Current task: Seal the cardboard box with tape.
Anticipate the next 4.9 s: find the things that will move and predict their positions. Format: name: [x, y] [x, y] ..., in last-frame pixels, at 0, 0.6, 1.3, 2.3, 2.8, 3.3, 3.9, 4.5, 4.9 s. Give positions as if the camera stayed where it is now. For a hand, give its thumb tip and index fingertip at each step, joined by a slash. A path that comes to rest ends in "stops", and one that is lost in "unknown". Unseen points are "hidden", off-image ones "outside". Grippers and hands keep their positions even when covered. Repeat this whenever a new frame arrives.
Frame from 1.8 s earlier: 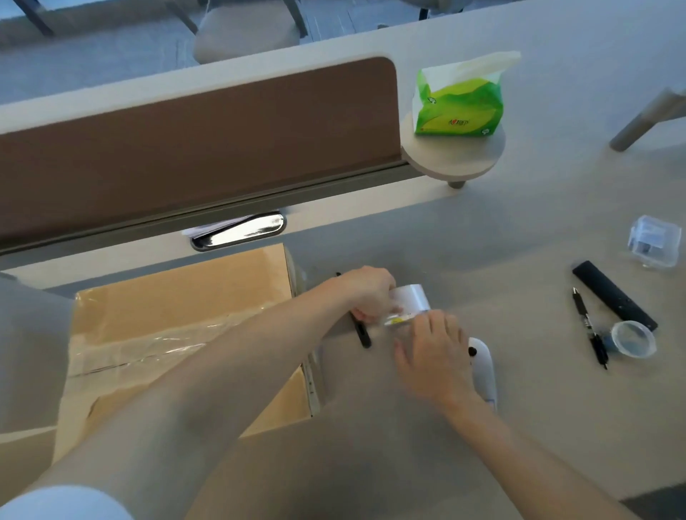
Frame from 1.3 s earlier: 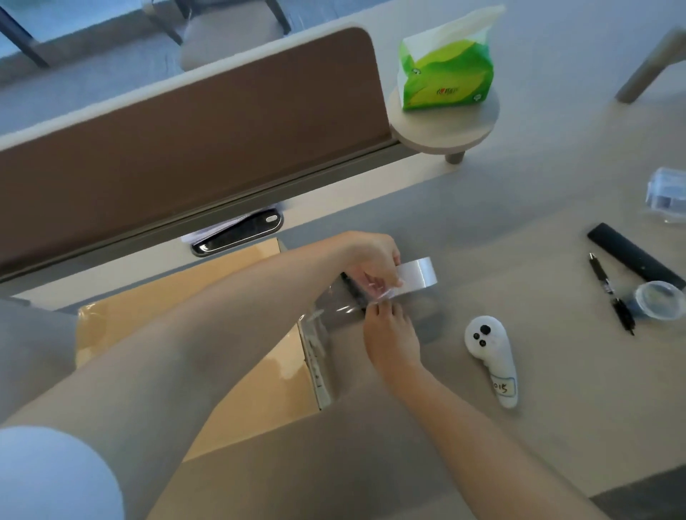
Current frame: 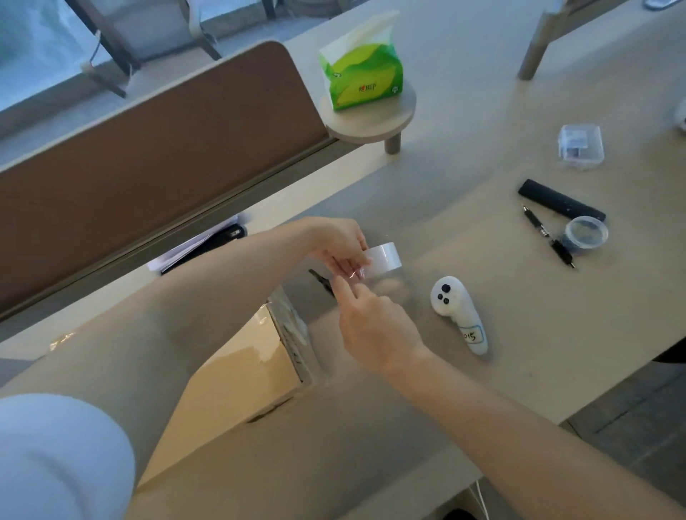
roll of clear tape: [379, 259] [359, 223] [304, 168] [202, 194] [211, 198] [328, 177] [407, 167] [387, 176] [388, 181]
slim black cutter: [327, 285] [337, 301] [350, 339] stops
left hand: [367, 263]/[363, 267] [349, 224]/[345, 227] [286, 186]/[287, 188] [165, 224]/[174, 226] [162, 291]/[168, 237] [257, 223]/[254, 189] [357, 110]/[353, 114] [366, 100]/[376, 107] [379, 130]/[379, 121]
right hand: [355, 307]/[336, 274] [365, 322]/[349, 309] [289, 296]/[292, 308] [251, 282]/[274, 300] [209, 245]/[232, 164] [341, 197]/[343, 163] [399, 171]/[435, 170] [377, 183]/[399, 184] [376, 187]/[395, 186]

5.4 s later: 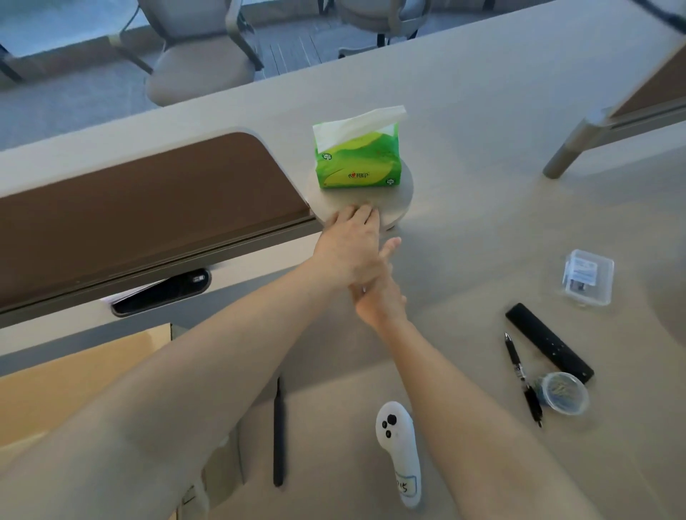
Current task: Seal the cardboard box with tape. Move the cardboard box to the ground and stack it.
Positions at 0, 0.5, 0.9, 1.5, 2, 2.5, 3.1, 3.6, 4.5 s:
roll of clear tape: [362, 270] [358, 270] [352, 285] [352, 285] [352, 285] [352, 285] [352, 285] [352, 285] hidden
brown cardboard box: [118, 407] [118, 407] [118, 407] [118, 407] [118, 407] [118, 407] [123, 426] [126, 422] [108, 502]
left hand: [396, 237]/[373, 208] [301, 324]/[298, 329] [9, 463]/[41, 448] outside [9, 447]/outside outside outside/[6, 480] outside/[2, 474] outside
right hand: [352, 280]/[378, 257] [324, 297]/[346, 304] [103, 413]/[175, 395] [142, 399]/[190, 406] [55, 448]/[75, 382] [87, 433]/[114, 363] [123, 404]/[205, 395] [141, 395]/[188, 413] outside

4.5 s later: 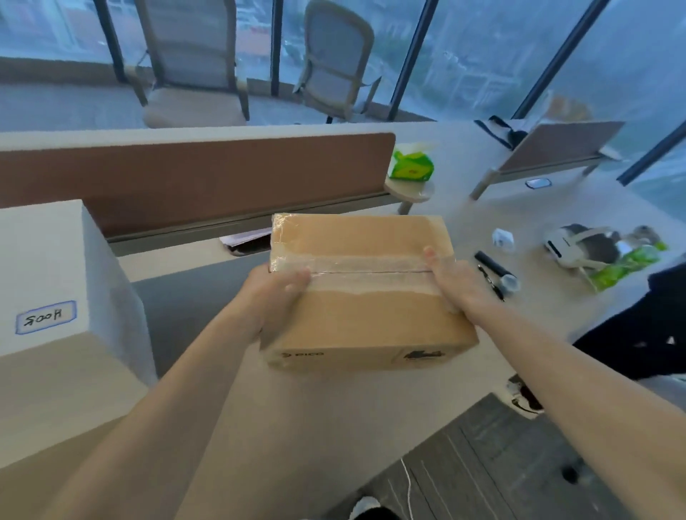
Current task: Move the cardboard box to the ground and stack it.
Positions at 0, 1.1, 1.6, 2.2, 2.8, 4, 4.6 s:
brown cardboard box: [364, 289] outside outside outside outside outside outside
left hand: [314, 269]/[305, 271] outside outside outside outside outside outside
right hand: [430, 244]/[436, 271] outside outside outside unknown

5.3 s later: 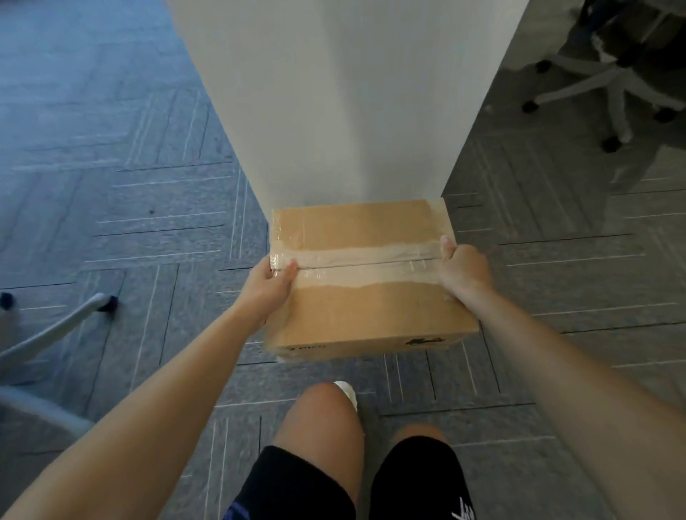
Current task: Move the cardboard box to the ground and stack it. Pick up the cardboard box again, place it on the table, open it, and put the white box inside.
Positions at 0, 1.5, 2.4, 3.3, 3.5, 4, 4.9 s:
brown cardboard box: [367, 279] [351, 256] hidden hidden hidden hidden hidden
left hand: [294, 257]/[293, 257] [305, 245]/[301, 256] unknown
right hand: [448, 235]/[445, 270] [397, 232]/[398, 251] unknown

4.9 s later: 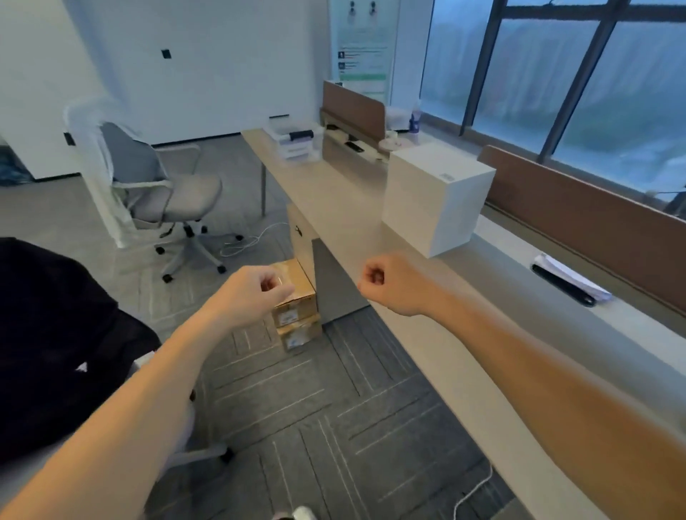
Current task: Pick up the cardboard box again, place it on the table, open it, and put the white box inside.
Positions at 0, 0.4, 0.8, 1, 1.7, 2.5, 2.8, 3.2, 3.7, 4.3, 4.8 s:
brown cardboard box: [290, 292] [290, 292] [290, 292] [290, 292] [290, 292] [287, 291] [284, 290] [263, 259] [256, 196] [317, 174] [390, 229]
left hand: [295, 285]/[275, 300] [262, 199]/[254, 220] [262, 185]/[262, 195] [262, 182]/[261, 190] [262, 222]/[261, 228] [288, 265]/[280, 265] [283, 263]/[275, 263] [259, 228]/[245, 230] [237, 160]/[222, 168] [281, 144]/[283, 151] [361, 182]/[357, 188]
right hand: [362, 282]/[376, 289] [308, 206]/[316, 210] [289, 183]/[294, 192] [285, 183]/[287, 192] [280, 232]/[285, 244] [298, 282]/[298, 298] [297, 281]/[298, 294] unknown

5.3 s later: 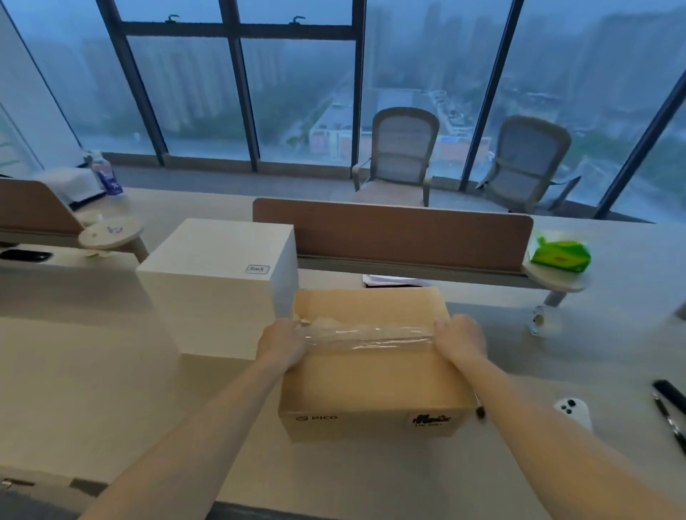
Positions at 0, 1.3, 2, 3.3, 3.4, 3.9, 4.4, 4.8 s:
brown cardboard box: [372, 361] [389, 309] [389, 331] [383, 334] [383, 330] [386, 337] [389, 339] [397, 342]
left hand: [295, 327]/[298, 337] [353, 274]/[346, 269] [361, 287]/[350, 285] [355, 377]/[349, 362] [356, 369]/[350, 360] [387, 349]/[370, 350] [351, 304]/[336, 301] [353, 327]/[328, 291]
right hand: [441, 316]/[446, 334] [414, 263]/[417, 261] [402, 282]/[410, 293] [394, 380]/[401, 370] [394, 377]/[398, 369] [384, 336]/[402, 348] [429, 309]/[455, 288] [455, 319]/[471, 298]

